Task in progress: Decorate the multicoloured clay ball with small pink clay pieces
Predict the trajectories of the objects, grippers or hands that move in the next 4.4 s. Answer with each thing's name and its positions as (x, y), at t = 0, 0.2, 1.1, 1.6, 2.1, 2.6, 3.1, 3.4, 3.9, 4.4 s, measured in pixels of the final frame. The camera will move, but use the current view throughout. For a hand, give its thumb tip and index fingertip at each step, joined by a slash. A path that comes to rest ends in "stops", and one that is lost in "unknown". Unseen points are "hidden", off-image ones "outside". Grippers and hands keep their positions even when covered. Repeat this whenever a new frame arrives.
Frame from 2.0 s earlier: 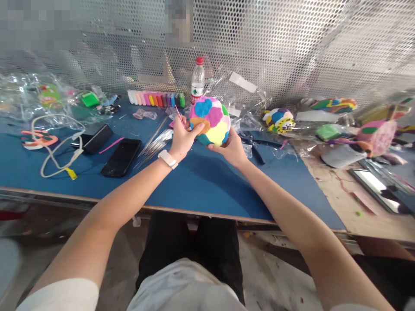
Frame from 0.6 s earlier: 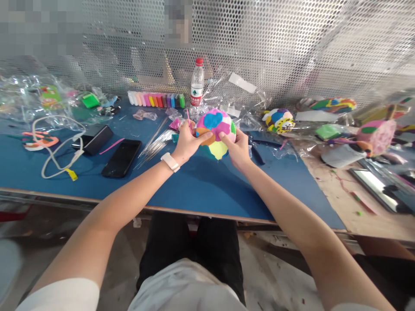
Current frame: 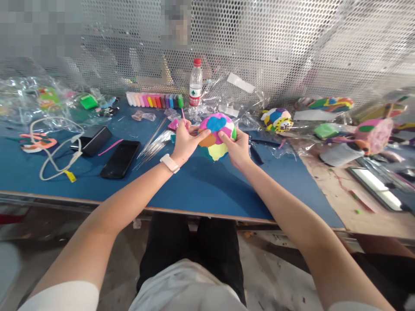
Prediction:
multicoloured clay ball: (217, 136) (217, 137) (219, 138) (203, 156) (197, 177) (201, 175) stops
thin pink sculpting tool: (184, 118) (183, 118) (184, 116) (161, 103) (167, 106) (172, 107) (170, 109) (179, 115) (197, 128) (213, 141)
left hand: (211, 130)/(190, 128) (210, 129)/(189, 128) (215, 129)/(195, 123) (170, 102)/(178, 109) (169, 109)/(181, 113) (172, 107)/(183, 115) (176, 109)/(183, 119) (187, 117)/(187, 125) (203, 132)/(198, 138) (207, 144)/(208, 144)
right hand: (220, 132)/(220, 133) (219, 134)/(221, 134) (218, 134)/(221, 136) (207, 158)/(196, 154) (185, 195)/(173, 165) (183, 202)/(171, 165) (195, 187)/(190, 150) (201, 190)/(198, 152) (205, 173)/(201, 152) (214, 141)/(211, 143)

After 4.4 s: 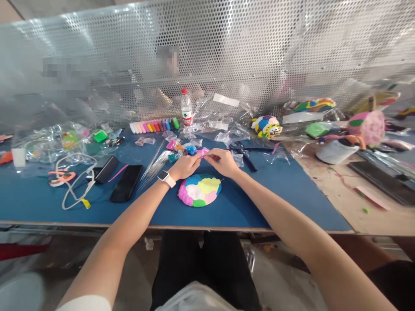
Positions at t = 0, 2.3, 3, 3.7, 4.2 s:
thin pink sculpting tool: (205, 156) hidden (216, 168) (209, 167) (214, 166)
left hand: (200, 160)/(203, 159) (202, 164)/(204, 161) (205, 169)/(208, 171) (203, 169)/(207, 169) (206, 172)/(208, 173)
right hand: (204, 157)/(203, 159) (199, 227)/(202, 211) (205, 158)/(210, 174) (200, 165)/(211, 173) (202, 164)/(210, 172)

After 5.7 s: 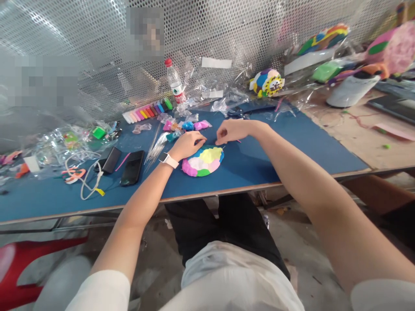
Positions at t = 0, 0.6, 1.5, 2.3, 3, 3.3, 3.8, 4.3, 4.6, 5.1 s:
multicoloured clay ball: (203, 161) (201, 156) (201, 128) (201, 118) (192, 111) (198, 113) (202, 115) (202, 117) (201, 121) (205, 138)
left hand: (204, 141)/(208, 142) (204, 132)/(207, 138) (194, 120)/(198, 123) (201, 129)/(198, 127) (198, 125)/(194, 122) (202, 128)/(198, 126) (203, 129)/(199, 130) (200, 126)/(197, 127) (198, 125)/(195, 124) (200, 125)/(197, 131)
right hand: (217, 145)/(223, 145) (216, 137)/(219, 135) (202, 128)/(206, 129) (203, 129)/(206, 124) (203, 127)/(206, 122) (202, 127)/(205, 125) (207, 119)/(208, 119) (207, 119)/(208, 120) (204, 122)/(206, 123) (202, 128)/(202, 126)

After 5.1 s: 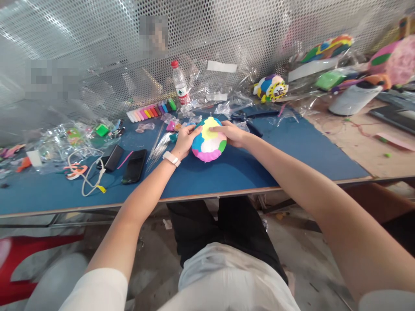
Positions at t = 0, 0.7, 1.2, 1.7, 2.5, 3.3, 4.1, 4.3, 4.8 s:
multicoloured clay ball: (209, 140) (212, 157) stops
small bag of pink clay: hidden (205, 127) (205, 127) (207, 128) (198, 132) (202, 128) (200, 130) stops
left hand: (204, 127)/(201, 133) (192, 133)/(194, 122) (188, 135)/(192, 124) (201, 137)/(208, 132) (199, 134)/(202, 129) (207, 132)/(202, 130) stops
right hand: (206, 129)/(206, 128) (202, 137)/(205, 130) (193, 167)/(186, 147) (209, 132)/(208, 126) (205, 136)/(199, 132) (208, 123)/(210, 125) (209, 125)/(210, 125) stops

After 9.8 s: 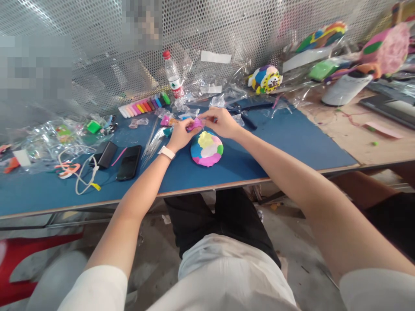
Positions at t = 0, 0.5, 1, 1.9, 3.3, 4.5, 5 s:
small bag of pink clay: (195, 124) (194, 122) (194, 122) (196, 116) (196, 117) (201, 120) (202, 117)
left hand: (202, 127)/(197, 127) (188, 115)/(194, 122) (191, 116)/(190, 126) unknown
right hand: (201, 122)/(198, 120) (201, 122)/(199, 122) (198, 125)/(198, 120) (203, 120)/(199, 116) (203, 122)/(201, 119) (204, 123)/(204, 117) (201, 121)/(205, 108)

